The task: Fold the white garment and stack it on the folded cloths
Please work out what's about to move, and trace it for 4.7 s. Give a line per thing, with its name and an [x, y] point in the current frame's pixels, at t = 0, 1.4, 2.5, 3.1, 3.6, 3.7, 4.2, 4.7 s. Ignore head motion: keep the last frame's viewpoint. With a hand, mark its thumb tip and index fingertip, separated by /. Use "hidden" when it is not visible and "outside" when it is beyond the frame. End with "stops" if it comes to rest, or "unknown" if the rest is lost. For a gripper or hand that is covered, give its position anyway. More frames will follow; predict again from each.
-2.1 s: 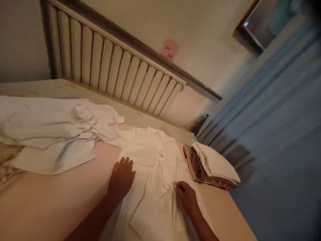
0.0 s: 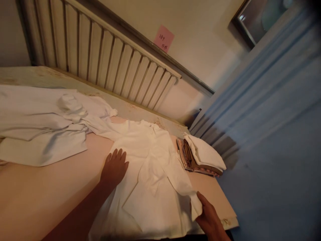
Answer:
right hand: [195, 190]/[193, 195] [186, 140]/[186, 138] [154, 137]/[154, 139] [139, 226]/[139, 204] [145, 211]/[137, 202] [148, 203]/[141, 198] [177, 185]/[176, 182] [193, 173]/[194, 172]

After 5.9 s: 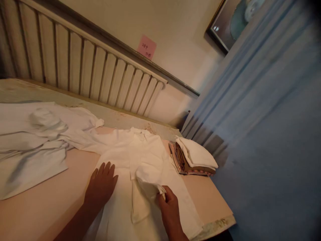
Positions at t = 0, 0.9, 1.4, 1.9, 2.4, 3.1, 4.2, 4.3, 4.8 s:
cream-white long-sleeved shirt: [141, 179] [142, 179] [142, 180] [142, 179] [135, 180] [134, 181] [131, 184] stops
right hand: [159, 196]/[156, 196] [142, 210]/[136, 205] [188, 193]/[188, 189] [189, 195]/[192, 198] [150, 206]/[145, 206] [154, 207]/[150, 205] [147, 203]/[145, 189] stops

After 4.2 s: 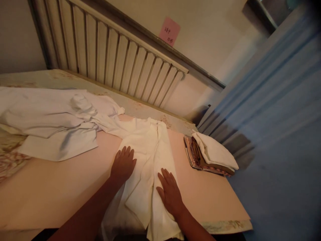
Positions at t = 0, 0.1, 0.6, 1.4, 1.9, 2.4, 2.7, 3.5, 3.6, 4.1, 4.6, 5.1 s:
left hand: [134, 159]/[134, 151] [134, 159]/[134, 151] [134, 159]/[134, 150] [134, 159]/[134, 151] [134, 159]/[135, 151] [134, 159]/[134, 151] [134, 159]/[134, 151] [142, 192]/[147, 190] [144, 191]/[147, 190] [143, 193]/[148, 189] [146, 191]/[150, 188] [145, 190]/[146, 191]

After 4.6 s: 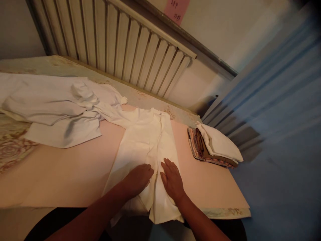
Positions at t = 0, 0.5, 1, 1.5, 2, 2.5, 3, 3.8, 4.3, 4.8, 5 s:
cream-white long-sleeved shirt: [148, 155] [149, 155] [149, 155] [149, 155] [149, 155] [149, 155] [149, 155] [147, 150] [145, 147] [160, 146] [152, 154]
left hand: [148, 178]/[152, 175] [148, 177]/[149, 178] [147, 175]/[147, 177] [147, 179]/[149, 177] [144, 179]/[147, 177] [150, 184]/[156, 170] [124, 160]/[123, 153] unknown

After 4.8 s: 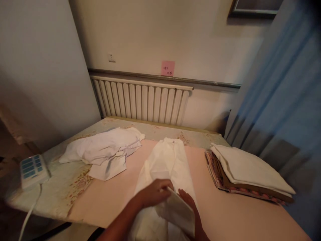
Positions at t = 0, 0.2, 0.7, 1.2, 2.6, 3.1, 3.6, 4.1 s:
cream-white long-sleeved shirt: [165, 175] [164, 184] [166, 185] [166, 189] stops
left hand: [169, 194]/[172, 195] [173, 211]/[178, 204] [150, 198]/[150, 187] [153, 200]/[154, 192] stops
right hand: [180, 205]/[177, 196] [182, 205]/[178, 194] [184, 205]/[177, 195] [187, 205]/[182, 197] [191, 212]/[187, 209] [191, 216]/[187, 211] [191, 216]/[187, 212] [190, 207]/[185, 205]

